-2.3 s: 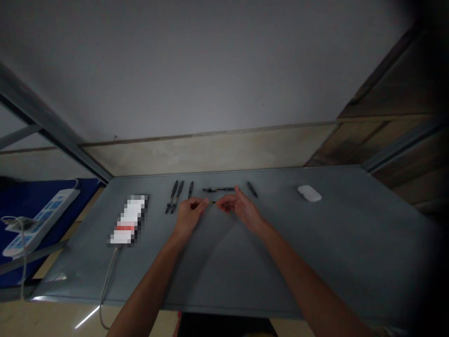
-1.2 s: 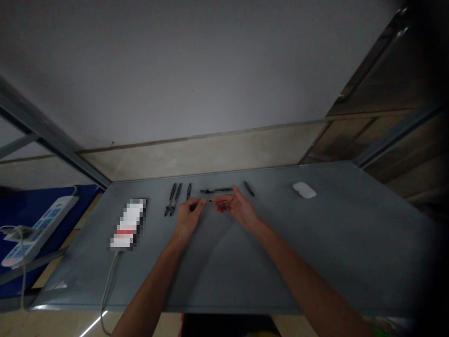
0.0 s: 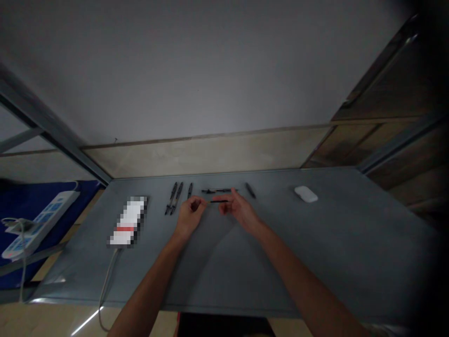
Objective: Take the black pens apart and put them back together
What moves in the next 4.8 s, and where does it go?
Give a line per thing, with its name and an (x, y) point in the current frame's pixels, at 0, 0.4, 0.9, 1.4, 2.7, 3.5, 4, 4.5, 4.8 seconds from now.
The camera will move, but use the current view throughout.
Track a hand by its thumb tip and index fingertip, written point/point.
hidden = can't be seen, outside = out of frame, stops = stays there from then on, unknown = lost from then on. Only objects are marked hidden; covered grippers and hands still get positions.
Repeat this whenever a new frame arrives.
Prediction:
black pen: (198, 204) (197, 205) (199, 204) (197, 204) (199, 205) (201, 205) (203, 207) (203, 208) (206, 208)
left hand: (206, 201)/(206, 204) (205, 198)/(206, 209) (208, 202)/(208, 203) (205, 198)/(207, 205) (208, 202)/(207, 203) (210, 203)/(209, 206) (214, 208)/(214, 212) (215, 210)/(217, 210) (217, 211)/(217, 214)
right hand: (231, 187)/(214, 199) (231, 187)/(214, 200) (231, 187)/(215, 200) (231, 188)/(216, 203) (232, 188)/(215, 200) (233, 186)/(221, 201) (236, 185)/(225, 204) (234, 186)/(224, 206) (219, 198)/(218, 213)

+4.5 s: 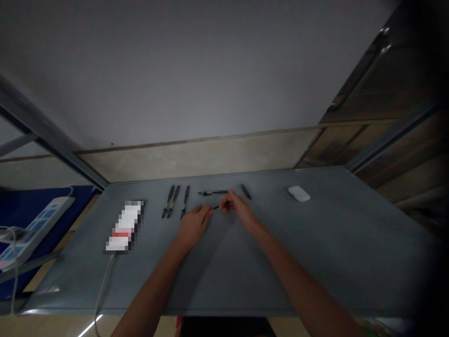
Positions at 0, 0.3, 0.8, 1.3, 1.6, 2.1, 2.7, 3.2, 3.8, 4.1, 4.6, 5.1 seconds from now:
black pen: (200, 210) (203, 210) (199, 208) (196, 204) (197, 205) (198, 208) (200, 208) (208, 210) (210, 212) (211, 211) stops
black pen grip section: (246, 191) (246, 191) (246, 191) (245, 190) (245, 192) (235, 192) (227, 197) (223, 207) hidden hidden hidden hidden
left hand: (212, 212)/(214, 212) (214, 212)/(213, 216) (206, 205)/(210, 203) (203, 200)/(208, 200) (206, 201)/(210, 202) (206, 205)/(210, 203) (208, 207)/(211, 204) (214, 213)/(212, 205) (215, 214)/(213, 211) (214, 213)/(213, 211) (214, 213)/(212, 207) (212, 211)/(211, 211)
right hand: (229, 188)/(220, 208) (215, 199)/(214, 214) (218, 201)/(211, 204) (241, 191)/(246, 187) (244, 190)/(245, 190) (227, 192)/(226, 191) (221, 198)/(221, 197) (212, 205)/(218, 215) (213, 203)/(224, 218) stops

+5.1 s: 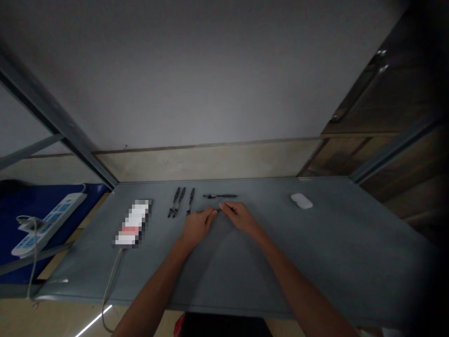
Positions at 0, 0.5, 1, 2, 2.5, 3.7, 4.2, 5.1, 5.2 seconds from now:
black pen: (217, 211) (217, 209) (216, 211) (208, 205) (228, 206) (229, 207) (228, 209) stops
black pen grip section: hidden hidden (229, 208) (195, 197) (240, 195) (244, 197) stops
left hand: (216, 213)/(215, 213) (220, 217)/(214, 211) (216, 213)/(214, 214) (203, 199)/(206, 196) (221, 207)/(227, 222) (205, 200)/(229, 223) stops
right hand: (220, 204)/(228, 217) (221, 201)/(229, 215) (218, 204)/(227, 215) (213, 209)/(211, 198) (240, 187)/(233, 197) (249, 187)/(247, 201) (246, 189)/(247, 200) stops

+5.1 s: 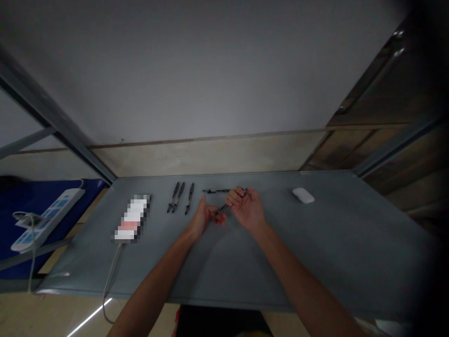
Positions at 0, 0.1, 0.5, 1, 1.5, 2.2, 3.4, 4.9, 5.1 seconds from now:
left hand: (203, 194)/(227, 218) (203, 195)/(226, 218) (204, 195)/(226, 218) (204, 194)/(227, 218) (205, 194)/(228, 218) (204, 194)/(228, 219) (207, 195)/(228, 217) (212, 197)/(228, 216) (213, 197)/(228, 216)

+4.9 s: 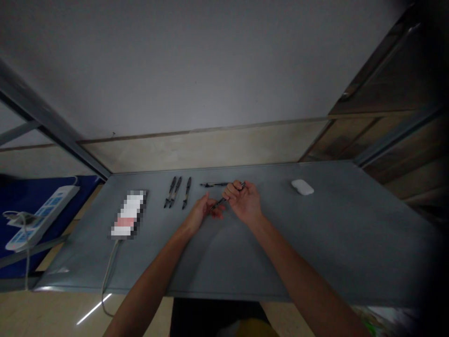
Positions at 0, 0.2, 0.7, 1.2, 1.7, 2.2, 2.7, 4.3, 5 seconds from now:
black pen: (224, 198) (225, 198) (223, 192) (196, 192) (181, 179) (182, 191) stops
black pen: (215, 184) (215, 184) (215, 184) (215, 184) (215, 184) (218, 184) (218, 190) (217, 199) (217, 197)
black pen grip section: (240, 187) (242, 186) (235, 186) (185, 181) (177, 167) hidden hidden (185, 182) (185, 182)
left hand: (209, 191)/(225, 210) (211, 191)/(226, 210) (216, 196)/(220, 206) (193, 185)/(199, 187) (186, 183)/(183, 179) (184, 191)/(184, 191) (185, 191)/(184, 191) (213, 203)/(212, 199) (210, 199)/(211, 202)
right hand: (244, 177)/(244, 190) (246, 177)/(244, 189) (241, 175)/(233, 184) (205, 206)/(208, 209) (220, 189)/(221, 192) (227, 187)/(225, 189) (224, 192)/(221, 185) (225, 200)/(223, 203) (223, 191)/(223, 195)

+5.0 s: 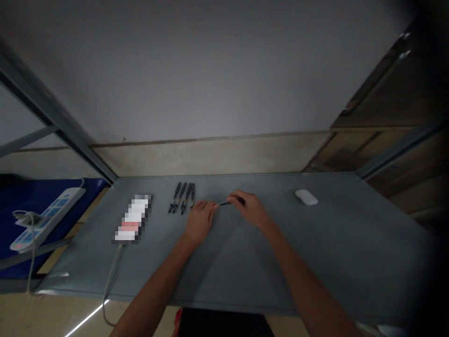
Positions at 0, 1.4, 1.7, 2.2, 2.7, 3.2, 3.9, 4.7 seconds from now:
black pen: (221, 204) (221, 205) (220, 208) (216, 207) (207, 208) (204, 206) (206, 207) (203, 204)
black pen grip section: (238, 199) (236, 199) (233, 204) (232, 203) (238, 195) (242, 192) hidden hidden
right hand: (228, 198)/(227, 202) (229, 199)/(225, 196) (225, 200)/(225, 204) (223, 203)/(223, 209) (230, 192)/(230, 196) (240, 191)/(238, 191) (234, 190)/(224, 194) (225, 199)/(218, 200)

